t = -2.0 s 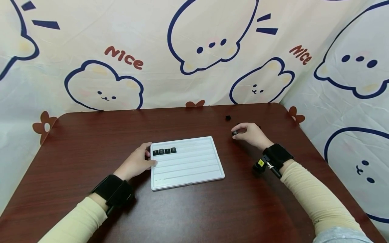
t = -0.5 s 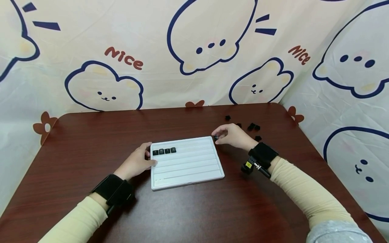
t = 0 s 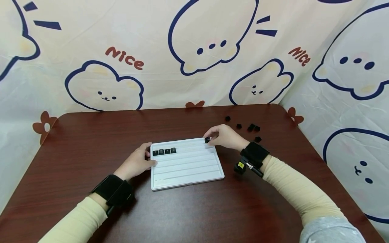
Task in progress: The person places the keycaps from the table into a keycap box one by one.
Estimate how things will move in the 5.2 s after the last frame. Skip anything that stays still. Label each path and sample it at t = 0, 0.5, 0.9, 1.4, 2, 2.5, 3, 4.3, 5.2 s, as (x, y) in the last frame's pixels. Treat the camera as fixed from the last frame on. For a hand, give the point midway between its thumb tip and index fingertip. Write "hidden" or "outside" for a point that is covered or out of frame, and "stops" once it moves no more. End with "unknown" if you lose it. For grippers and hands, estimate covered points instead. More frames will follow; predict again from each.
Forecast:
black keycap: (207, 140) (198, 144) (192, 146) (185, 147) (180, 149) stops
right hand: (212, 141) (203, 145) (198, 147) (191, 149) (186, 151) (184, 152) (184, 151) (187, 149) (207, 140)

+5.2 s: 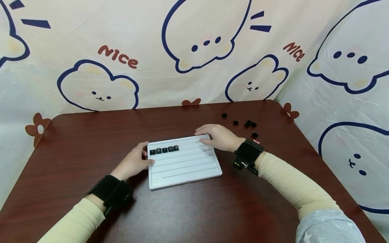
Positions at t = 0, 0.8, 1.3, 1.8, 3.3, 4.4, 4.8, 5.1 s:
black keycap: (255, 135) (255, 135) (255, 135) (254, 134) (249, 134) (242, 133) (238, 134) (234, 134)
right hand: (204, 138) (238, 135) (253, 135) (259, 135) (254, 135) (247, 134) (244, 135) (238, 135)

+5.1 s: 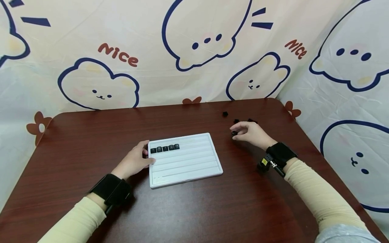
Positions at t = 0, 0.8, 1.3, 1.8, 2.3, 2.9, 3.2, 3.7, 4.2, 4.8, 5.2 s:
black keycap: (235, 133) (227, 135) (224, 134) (221, 136) (218, 137) (213, 138) (206, 138) (195, 139) (186, 143) (182, 146) (182, 145)
right hand: (239, 134) (230, 136) (230, 133) (227, 137) (223, 138) (217, 139) (211, 140) (201, 141) (192, 145) (188, 147) (188, 147)

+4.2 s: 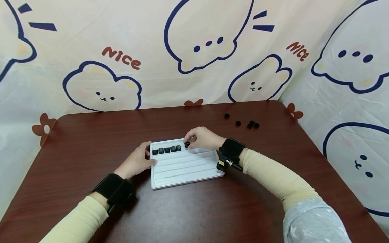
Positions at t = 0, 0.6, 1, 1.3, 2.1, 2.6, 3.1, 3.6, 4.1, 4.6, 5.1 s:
right hand: (193, 146) (190, 148) (189, 149) (189, 149) (190, 148) (194, 143) (209, 135) (231, 125) (248, 124) (254, 126) (257, 126)

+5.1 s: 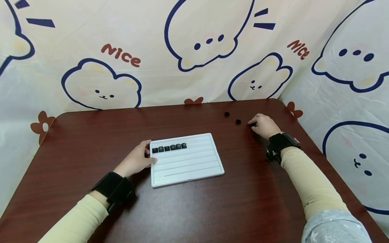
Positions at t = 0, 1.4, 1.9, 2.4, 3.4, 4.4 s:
black keycap: (252, 125) (243, 126) (235, 126) (226, 129) (216, 136) (207, 138)
right hand: (257, 125) (249, 126) (241, 126) (232, 130) (221, 138) (211, 140)

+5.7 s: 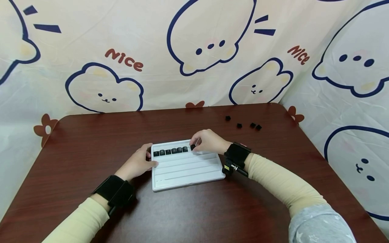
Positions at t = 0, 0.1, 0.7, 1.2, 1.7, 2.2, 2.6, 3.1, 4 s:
right hand: (198, 149) (198, 150) (196, 150) (196, 150) (196, 150) (197, 149) (197, 150) (198, 150) (210, 141)

